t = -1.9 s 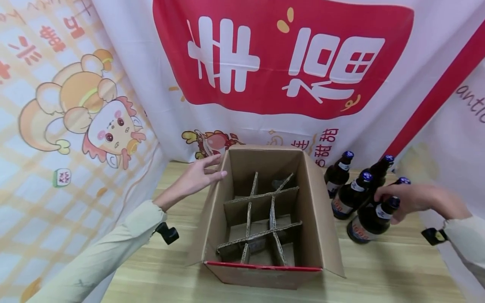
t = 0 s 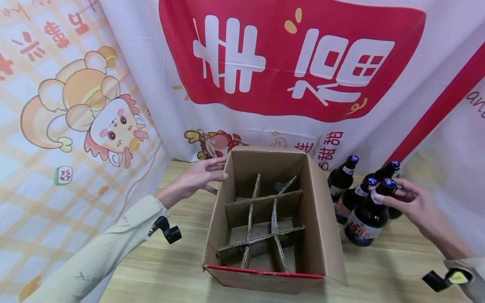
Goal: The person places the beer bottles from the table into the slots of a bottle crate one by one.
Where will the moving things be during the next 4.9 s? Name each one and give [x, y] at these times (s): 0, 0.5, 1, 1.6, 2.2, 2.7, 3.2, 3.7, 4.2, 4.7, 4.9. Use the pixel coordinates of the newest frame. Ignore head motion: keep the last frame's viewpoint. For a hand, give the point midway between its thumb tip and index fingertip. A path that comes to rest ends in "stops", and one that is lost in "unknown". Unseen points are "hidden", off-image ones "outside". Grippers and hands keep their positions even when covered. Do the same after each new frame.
brown beer bottle with blue cap: [368, 215] [369, 193] [363, 159] [319, 145] [275, 153] [252, 163] [241, 172] [238, 186] stops
right hand: [378, 189] [378, 159] [379, 123] [335, 104] [282, 120] [260, 129] [241, 144] [234, 174] [235, 175] [244, 158] [248, 156]

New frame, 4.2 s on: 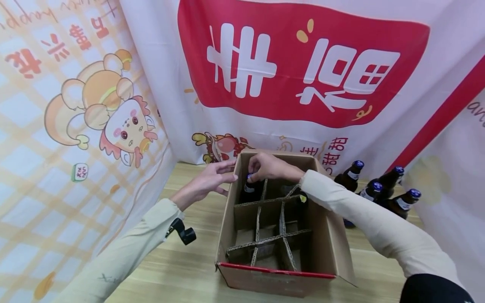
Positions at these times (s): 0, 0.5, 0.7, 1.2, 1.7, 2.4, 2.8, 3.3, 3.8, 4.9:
right hand: [247, 177] [257, 160] [261, 158] [284, 150] [318, 149] [355, 175] [362, 185] [353, 187] [354, 185] [348, 185]

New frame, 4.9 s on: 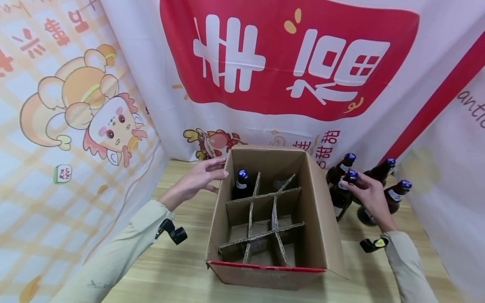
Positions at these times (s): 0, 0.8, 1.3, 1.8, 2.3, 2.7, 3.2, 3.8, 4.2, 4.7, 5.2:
brown beer bottle with blue cap: [342, 195] [346, 191] [348, 185] [353, 175] [356, 155] [344, 145] [314, 140] [287, 151] [275, 160] [271, 162] [267, 175]
right hand: [340, 179] [346, 171] [351, 161] [366, 144] [373, 122] [366, 106] [331, 98] [291, 114] [273, 129] [266, 131] [259, 160]

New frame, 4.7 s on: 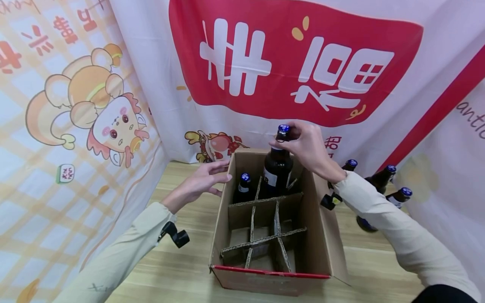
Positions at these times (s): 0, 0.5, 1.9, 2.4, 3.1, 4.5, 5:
brown beer bottle with blue cap: [277, 167] [272, 179] [270, 189] stops
right hand: [272, 135] [264, 163] [268, 179] [268, 170] [292, 146] [334, 153] [342, 154]

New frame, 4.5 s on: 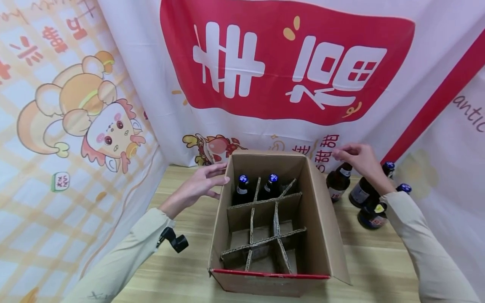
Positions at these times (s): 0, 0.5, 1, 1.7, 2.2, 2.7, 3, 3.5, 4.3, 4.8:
brown beer bottle with blue cap: [338, 183] [338, 183] [338, 181] [337, 181] [337, 181] [344, 180] [345, 178] [349, 161] [324, 147] [285, 170]
right hand: [331, 151] [339, 152] [341, 163] [338, 162] [337, 159] [345, 148] [347, 143] [354, 127] [333, 102] [283, 128]

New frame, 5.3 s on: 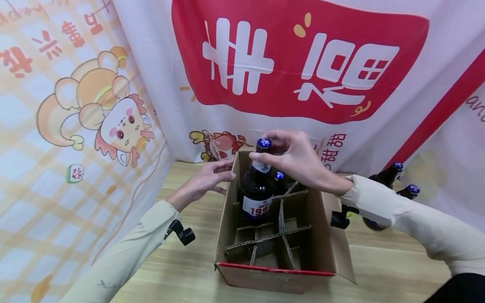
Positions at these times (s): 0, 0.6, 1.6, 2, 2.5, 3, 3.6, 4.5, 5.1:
brown beer bottle with blue cap: [258, 187] [247, 197] [244, 213] [243, 220] [244, 224] stops
right hand: [252, 151] [234, 163] [236, 192] [236, 204] [236, 207] [241, 197] [259, 177] [292, 156] [318, 147]

